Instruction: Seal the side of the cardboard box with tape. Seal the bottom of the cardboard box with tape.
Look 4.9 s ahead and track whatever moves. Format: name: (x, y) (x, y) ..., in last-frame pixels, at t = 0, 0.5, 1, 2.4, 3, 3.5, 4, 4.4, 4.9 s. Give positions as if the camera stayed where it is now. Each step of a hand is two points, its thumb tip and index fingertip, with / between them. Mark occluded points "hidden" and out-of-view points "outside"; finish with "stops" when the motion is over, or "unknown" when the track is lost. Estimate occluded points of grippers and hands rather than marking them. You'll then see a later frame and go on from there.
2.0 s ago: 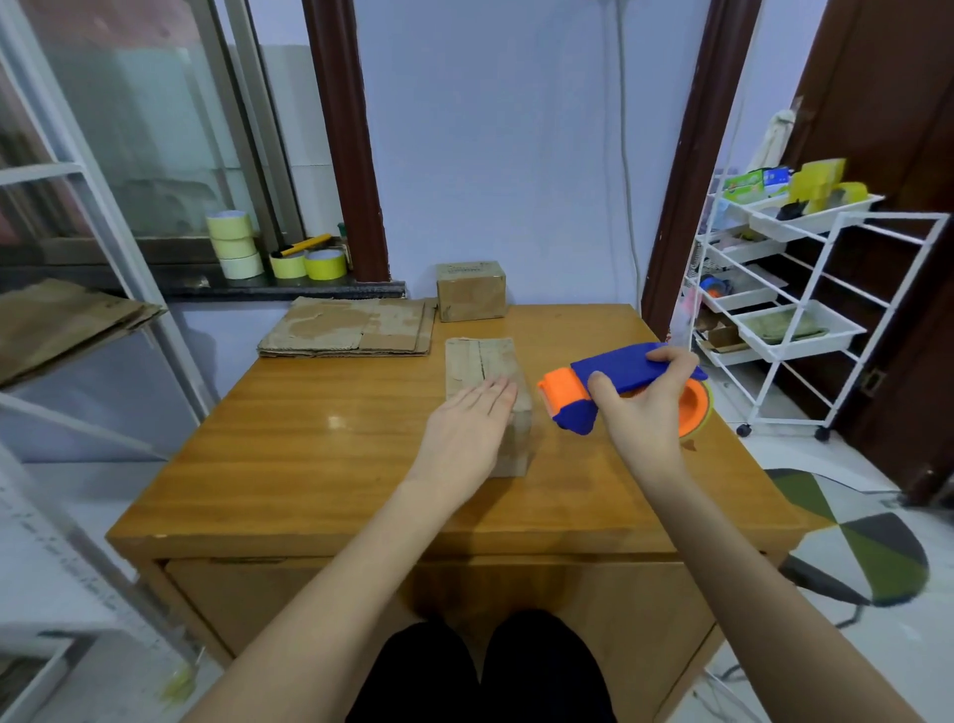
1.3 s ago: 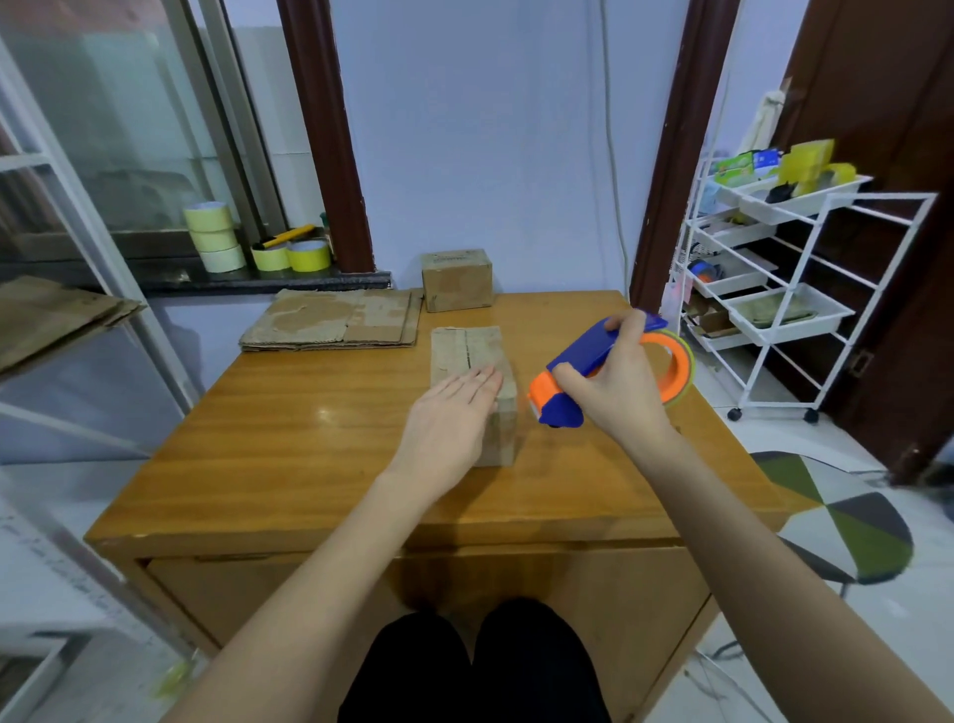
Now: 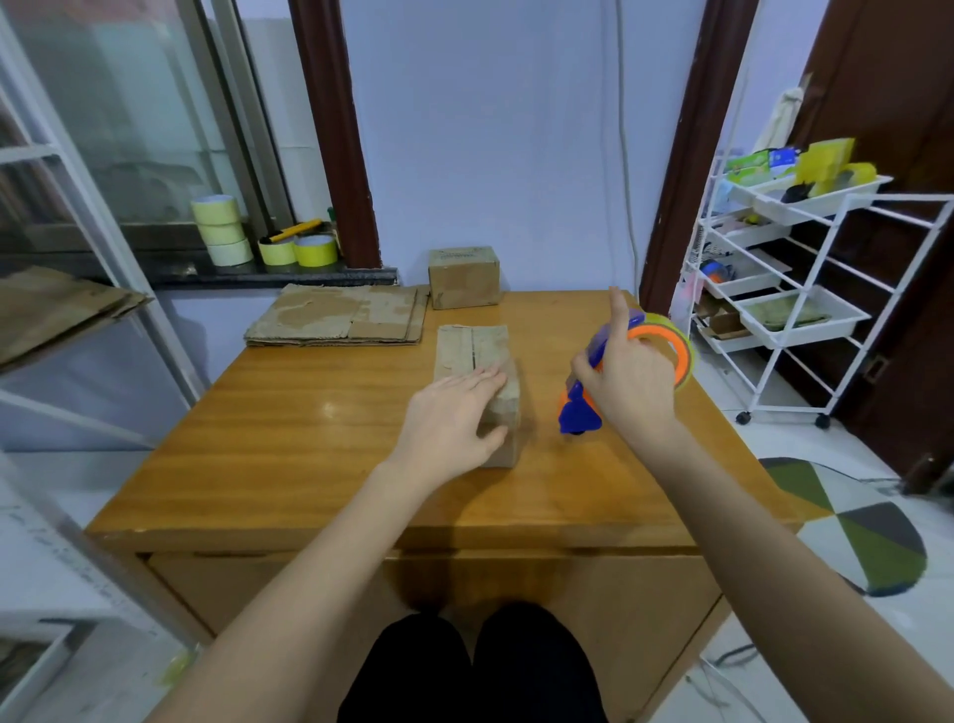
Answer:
small brown cardboard box: (479, 392) (479, 392) (480, 398) (476, 419) stops
blue and orange tape dispenser: (620, 367) (570, 354) (613, 416) (587, 485) stops
left hand: (513, 410)/(511, 350) (506, 406)/(510, 353) (505, 408)/(511, 361) (487, 422)/(494, 375) (418, 412)/(436, 392) (434, 445)/(450, 408) (443, 433)/(451, 413) (444, 437)/(453, 414) (463, 422)/(450, 418)
right hand: (590, 346)/(622, 285) (564, 392)/(577, 321) (608, 450)/(628, 387) (516, 455)/(516, 407) (521, 430)/(516, 394) (518, 444)/(504, 413) (511, 429)/(503, 415) (511, 435)/(507, 416) (505, 422)/(510, 422)

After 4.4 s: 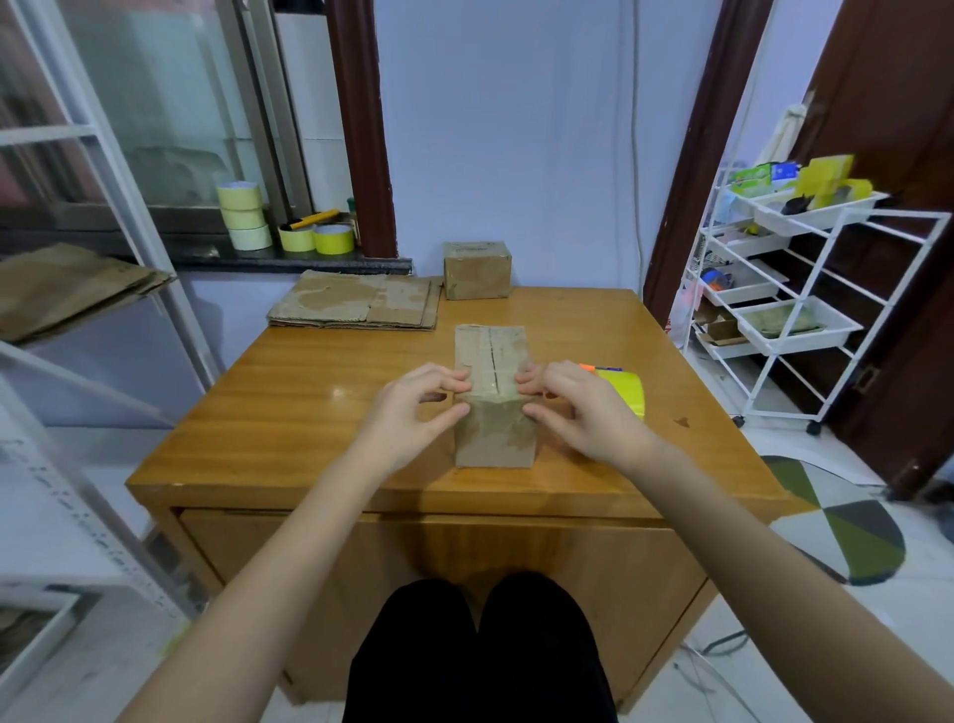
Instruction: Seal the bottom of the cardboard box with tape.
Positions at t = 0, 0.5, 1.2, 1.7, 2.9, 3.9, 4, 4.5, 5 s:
small brown cardboard box: (493, 395) (496, 397) (499, 394) (497, 396) (495, 398) (464, 395) (461, 394) (499, 400) (505, 395)
left hand: (465, 408)/(474, 386) (483, 393)/(471, 390) (476, 402)/(466, 396) (492, 414)/(472, 393) (470, 378)/(477, 375) (424, 377)/(420, 375) (418, 367)/(412, 366) (472, 339)/(469, 327) (525, 299)/(515, 280)
right hand: (527, 408)/(523, 390) (522, 395)/(526, 395) (517, 402)/(523, 399) (514, 420)/(524, 397) (542, 378)/(525, 358) (485, 348)/(492, 332) (491, 353)/(509, 345) (509, 380)/(548, 407) (617, 314)/(640, 354)

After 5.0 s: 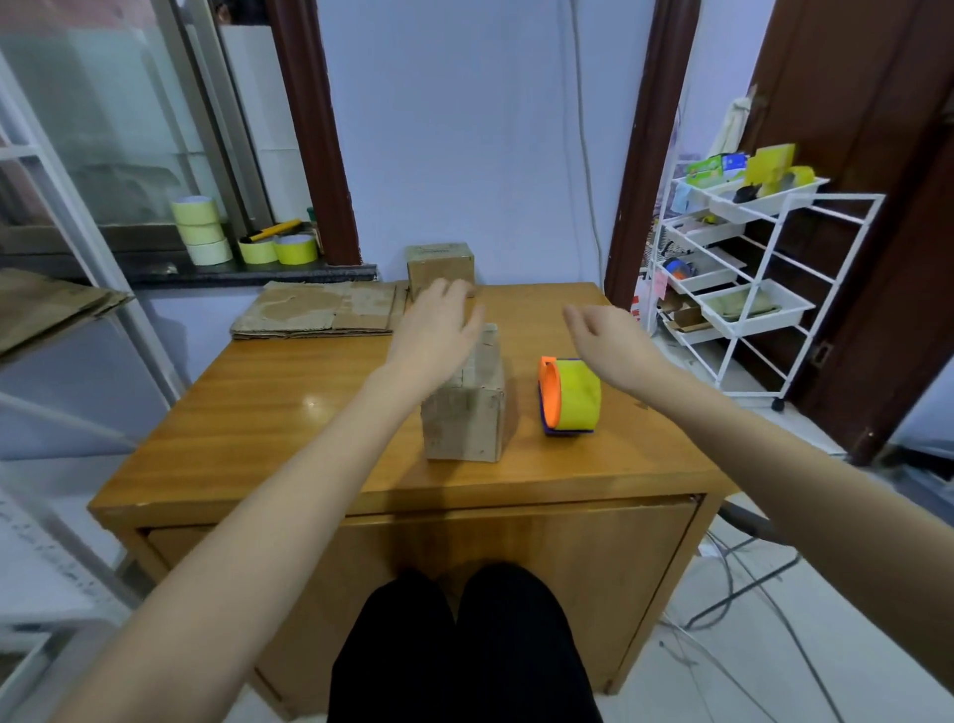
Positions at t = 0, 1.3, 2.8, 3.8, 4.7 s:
blue and orange tape dispenser: (568, 395) (618, 358) (592, 332) (541, 346) (530, 346)
left hand: (477, 296)/(469, 278) (583, 358)/(585, 332) (574, 356)/(548, 328) (543, 396)/(506, 323) (471, 350)/(483, 354)
right hand: (567, 305)/(591, 341) (618, 397)/(629, 360) (624, 299)/(621, 292) (561, 323)/(555, 305) (575, 311)/(571, 295)

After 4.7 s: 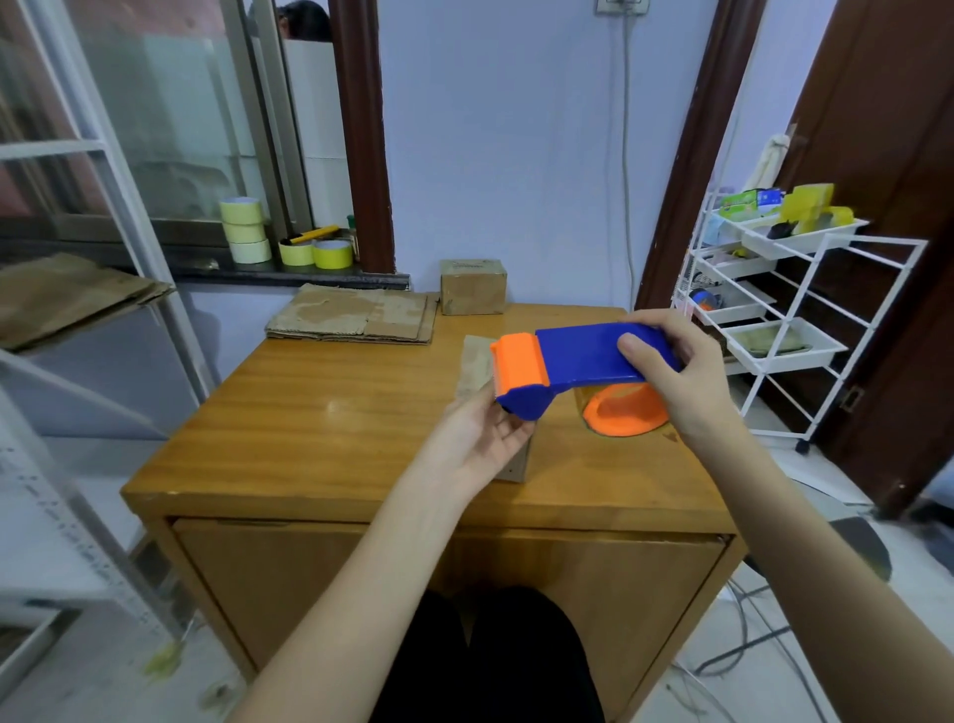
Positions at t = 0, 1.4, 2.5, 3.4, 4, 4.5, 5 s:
blue and orange tape dispenser: (586, 373) (642, 383) (644, 398) (628, 379) (620, 383) stops
left hand: (511, 369)/(522, 374) (427, 372)/(427, 391) (444, 363)/(441, 385) (451, 362)/(442, 384) (449, 376)/(444, 401) (450, 380)/(452, 406) (462, 417)/(448, 371)
right hand: (625, 339)/(619, 322) (656, 410)/(652, 337) (662, 404)/(640, 353) (616, 374)/(609, 336) (607, 379)/(601, 344) (607, 384)/(603, 354) (607, 385)/(602, 354)

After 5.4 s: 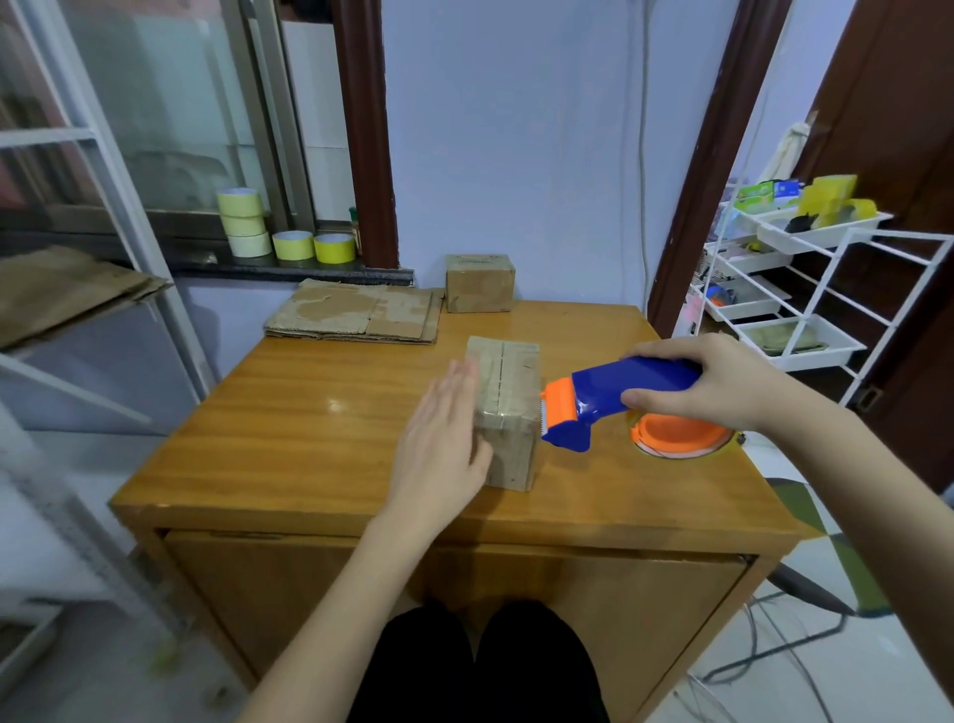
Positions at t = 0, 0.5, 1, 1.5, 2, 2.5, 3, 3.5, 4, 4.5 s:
blue and orange tape dispenser: (634, 398) (629, 389) (640, 403) (682, 400) (619, 384) (615, 400) (661, 394) (642, 373) (607, 417) (612, 419)
left hand: (487, 424)/(471, 345) (517, 411)/(515, 361) (508, 422)/(498, 407) (509, 418)/(498, 404) (517, 437)/(511, 388) (528, 412)/(527, 370) (525, 427)/(517, 386) (536, 424)/(526, 371) (532, 430)/(529, 367) (523, 418)/(528, 365)
right hand: (622, 397)/(617, 360) (618, 387)/(611, 355) (649, 417)/(637, 369) (678, 413)/(661, 359) (577, 392)/(569, 350) (574, 401)/(578, 385) (633, 389)/(631, 372) (646, 423)/(643, 378) (570, 430)/(605, 473) (570, 462)/(574, 450)

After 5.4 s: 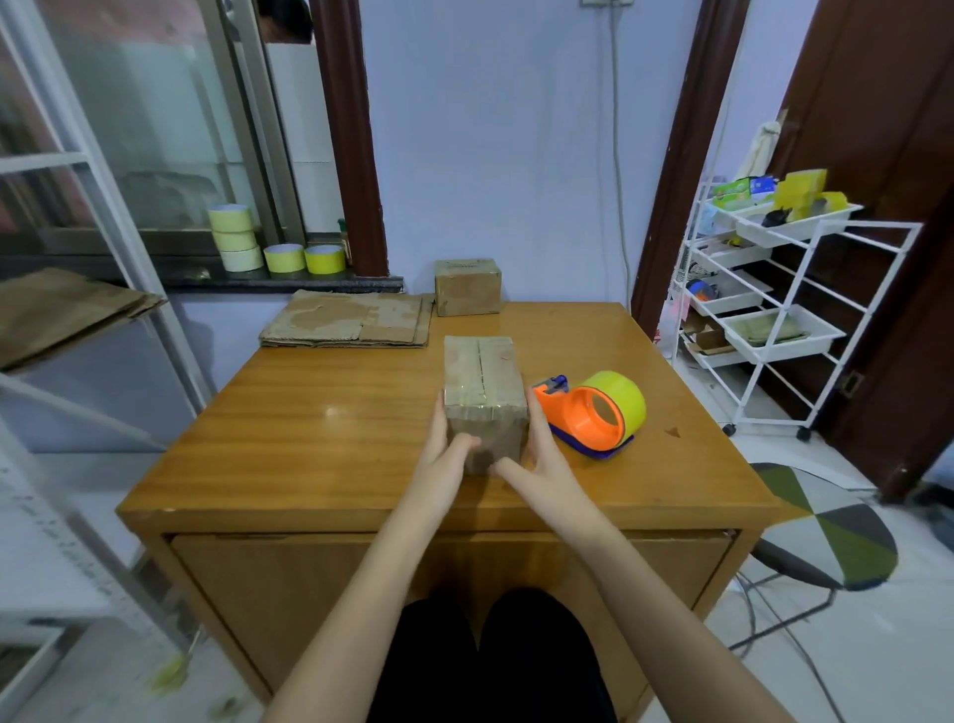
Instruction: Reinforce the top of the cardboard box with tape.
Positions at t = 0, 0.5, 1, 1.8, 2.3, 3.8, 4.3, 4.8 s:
small brown cardboard box: (484, 404) (487, 417) (486, 416) (485, 416) (484, 416) (500, 401) (499, 392) (481, 402)
left hand: (478, 432)/(450, 380) (444, 436)/(457, 381) (460, 428)/(463, 403) (468, 411)/(466, 413) (470, 430)/(458, 413) (470, 407)/(457, 383) (485, 449)/(453, 390) (481, 474)/(451, 437)
right hand: (492, 466)/(518, 384) (536, 442)/(510, 399) (515, 435)/(510, 406) (507, 414)/(516, 413) (511, 429)/(512, 407) (542, 400)/(527, 407) (523, 401)/(542, 369) (500, 414)/(512, 362)

